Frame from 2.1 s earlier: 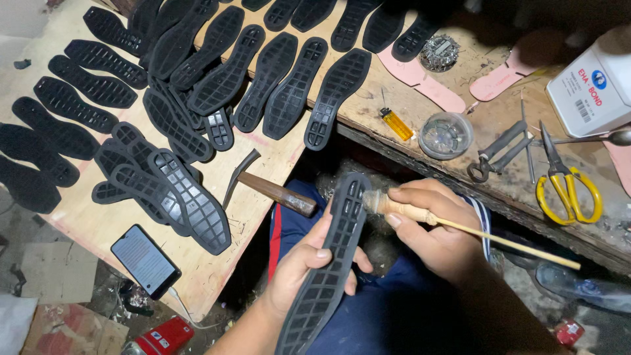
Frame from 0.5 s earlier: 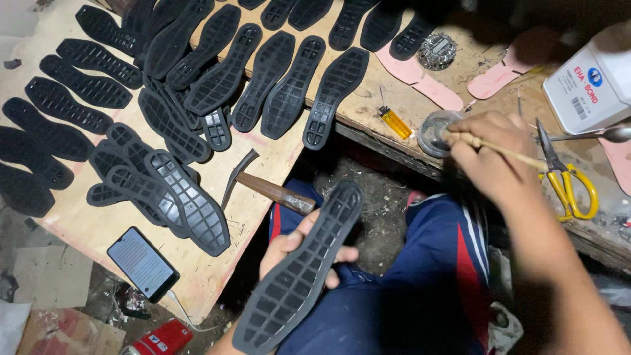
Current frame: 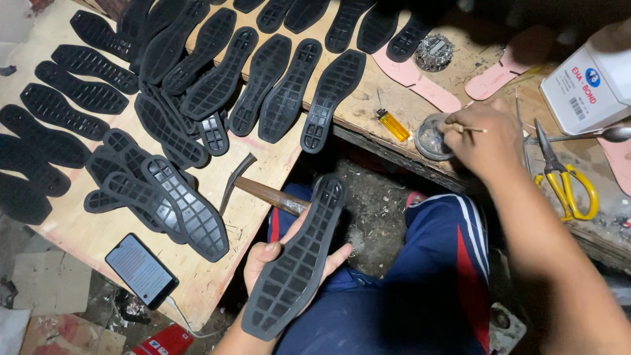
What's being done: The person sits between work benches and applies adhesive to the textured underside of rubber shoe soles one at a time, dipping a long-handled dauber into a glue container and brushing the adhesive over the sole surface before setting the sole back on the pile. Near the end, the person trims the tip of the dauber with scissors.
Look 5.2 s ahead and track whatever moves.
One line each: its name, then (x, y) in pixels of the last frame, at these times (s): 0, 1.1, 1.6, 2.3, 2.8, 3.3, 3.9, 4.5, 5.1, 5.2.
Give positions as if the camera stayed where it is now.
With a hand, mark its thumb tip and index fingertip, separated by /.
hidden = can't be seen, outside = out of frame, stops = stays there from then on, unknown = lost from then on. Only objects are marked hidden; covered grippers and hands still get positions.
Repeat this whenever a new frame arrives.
long-handled wooden dauber: (461, 128) (426, 241) (447, 198) (455, 129) (453, 209) (418, 265) (410, 285) (403, 279) (415, 246) (383, 294)
black rubber shoe sole: (298, 257) (324, 243) (323, 244) (320, 237) (326, 206) (336, 197) (338, 183) (352, 198) (355, 209) (353, 205)
left hand: (274, 245)/(320, 201) (294, 245)/(343, 186) (293, 236)/(341, 188) (296, 229)/(338, 185) (294, 211)/(339, 152) (304, 202)/(343, 144) (314, 179)/(337, 127) (335, 188)/(356, 148) (299, 183)/(363, 157) (295, 184)/(362, 156)
right hand: (447, 131)/(448, 121) (375, 238)/(364, 223) (413, 183)/(413, 172) (431, 137)/(430, 121) (398, 222)/(395, 203) (367, 263)/(361, 249) (364, 270)/(356, 254) (356, 257)/(347, 245) (364, 230)/(361, 215) (353, 253)/(347, 238)

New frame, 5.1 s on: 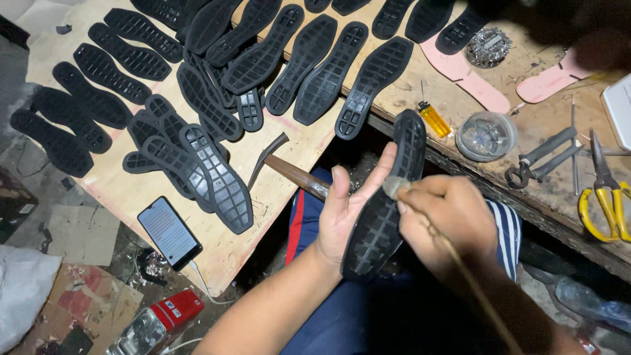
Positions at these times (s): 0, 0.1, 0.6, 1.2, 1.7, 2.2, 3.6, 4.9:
long-handled wooden dauber: (446, 245) (407, 287) (465, 223) (462, 215) (422, 253) (403, 275) (415, 265) (422, 244)
black rubber shoe sole: (386, 199) (385, 196) (382, 210) (377, 213) (378, 201) (375, 183) (366, 187) (344, 237)
left hand: (335, 166)/(401, 148) (330, 167)/(400, 147) (329, 186)/(399, 167) (320, 189)/(392, 175) (332, 173)/(390, 157) (325, 154)/(381, 135) (338, 176)/(374, 140) (330, 179)/(385, 171)
right hand: (394, 222)/(393, 206) (379, 243)/(376, 227) (410, 208)/(407, 197) (422, 192)/(423, 178) (386, 221)/(384, 205) (366, 247)/(360, 231) (376, 222)/(373, 211) (379, 220)/(381, 211)

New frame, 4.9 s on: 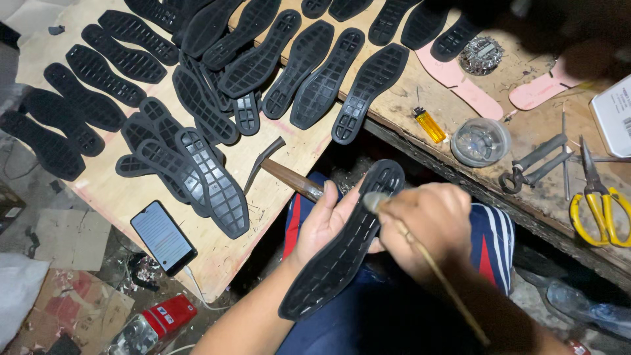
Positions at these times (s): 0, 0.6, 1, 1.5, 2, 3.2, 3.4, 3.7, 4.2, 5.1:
long-handled wooden dauber: (419, 248) (431, 227) (471, 206) (460, 208) (456, 224) (438, 235) (456, 234) (484, 208) (440, 249) (410, 288)
black rubber shoe sole: (341, 242) (337, 249) (334, 251) (335, 250) (325, 245) (335, 229) (335, 232) (337, 221) (347, 201) (355, 180)
left hand: (328, 184)/(382, 176) (352, 202)/(376, 174) (342, 205)/(372, 180) (343, 227)/(370, 180) (323, 226)/(364, 181) (298, 184)/(369, 181) (299, 188)/(372, 189) (300, 185)/(366, 178) (299, 167)/(370, 159) (316, 144)/(369, 125)
right hand: (376, 225)/(378, 216) (389, 199)/(395, 191) (414, 179)/(422, 170) (407, 184)/(411, 175) (402, 208)/(405, 195) (390, 220)/(392, 209) (404, 220)/(410, 206) (429, 191)/(435, 174) (391, 231)/(395, 219) (364, 267)/(366, 253)

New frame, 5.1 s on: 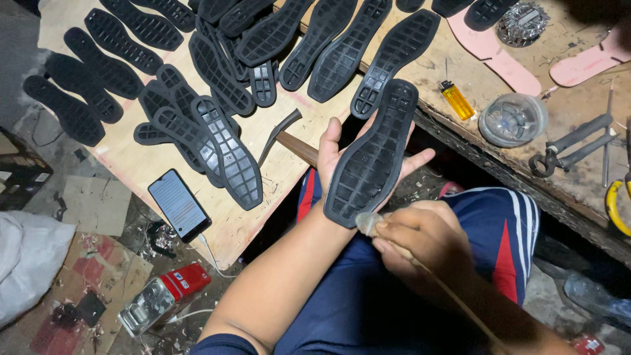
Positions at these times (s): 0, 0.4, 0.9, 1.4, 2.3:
long-handled wooden dauber: (424, 268) (412, 276) (424, 253) (460, 230) (517, 207)
black rubber shoe sole: (373, 156) (377, 162) (388, 174) (375, 191) (240, 175)
left hand: (334, 116)/(392, 97) (340, 126)/(387, 110) (347, 135)/(402, 119) (357, 164)/(404, 136) (220, 175)/(246, 165)
right hand: (377, 245)/(381, 230) (367, 246)/(365, 234) (377, 232)/(379, 219) (406, 207)/(401, 197) (471, 195)/(462, 185)

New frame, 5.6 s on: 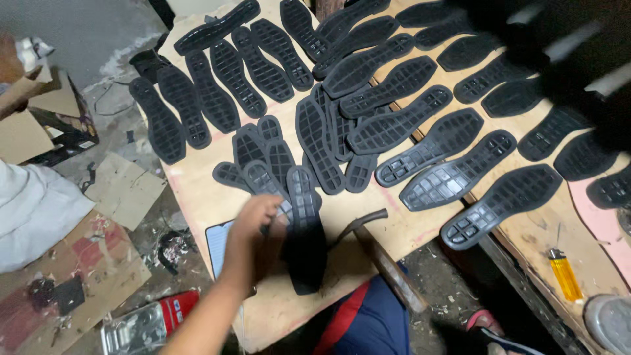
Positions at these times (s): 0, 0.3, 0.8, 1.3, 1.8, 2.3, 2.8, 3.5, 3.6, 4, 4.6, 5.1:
long-handled wooden dauber: hidden outside outside outside outside outside outside outside outside outside outside (630, 316)
black rubber shoe sole: (305, 229) (305, 229) (325, 268) outside outside outside outside outside outside outside outside outside
left hand: (283, 215)/(280, 197) (325, 303)/(307, 270) (301, 237)/(267, 222) (300, 306)/(309, 250) (347, 354)/(385, 323) outside/(465, 326) outside outside/(461, 337) outside/(458, 335) outside/(455, 330) (388, 347)/(449, 340) outside/(449, 332)
right hand: (491, 340)/(490, 331) (499, 342)/(496, 328) outside/(498, 337) outside (602, 305)/(613, 294) outside outside outside outside outside outside (601, 308)/(605, 295)

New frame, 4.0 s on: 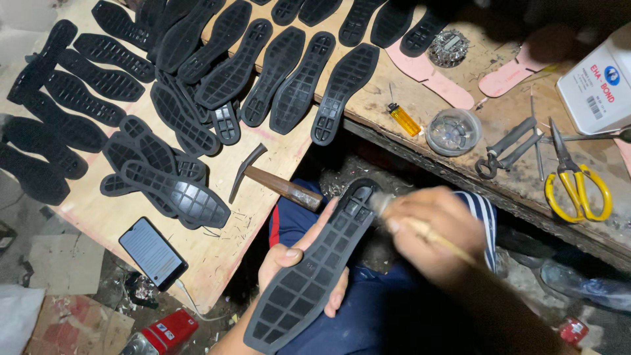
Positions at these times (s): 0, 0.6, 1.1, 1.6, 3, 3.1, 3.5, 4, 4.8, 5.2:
long-handled wooden dauber: (439, 240) (497, 153) (465, 123) (436, 234) (409, 289) (408, 285) (405, 279) (396, 279) (417, 235) (405, 266)
black rubber shoe sole: (314, 266) (308, 256) (308, 251) (328, 227) (343, 191) (344, 196) (353, 202) (348, 201) (351, 220) (350, 229)
left hand: (291, 255)/(339, 200) (281, 235)/(337, 208) (282, 256)/(330, 202) (295, 242)/(350, 177) (329, 181)/(353, 140) (332, 180)/(356, 151) (347, 183)/(364, 168) (325, 176)/(353, 146) (297, 201)/(361, 165) (312, 205)/(367, 180)
right hand: (388, 227)/(388, 215) (452, 139)/(454, 133) (447, 129)/(446, 118) (382, 242)/(380, 225) (357, 271)/(354, 262) (355, 273)/(353, 265) (359, 261)/(351, 250) (356, 252)/(349, 242) (375, 216)/(373, 206) (362, 235)/(358, 229)

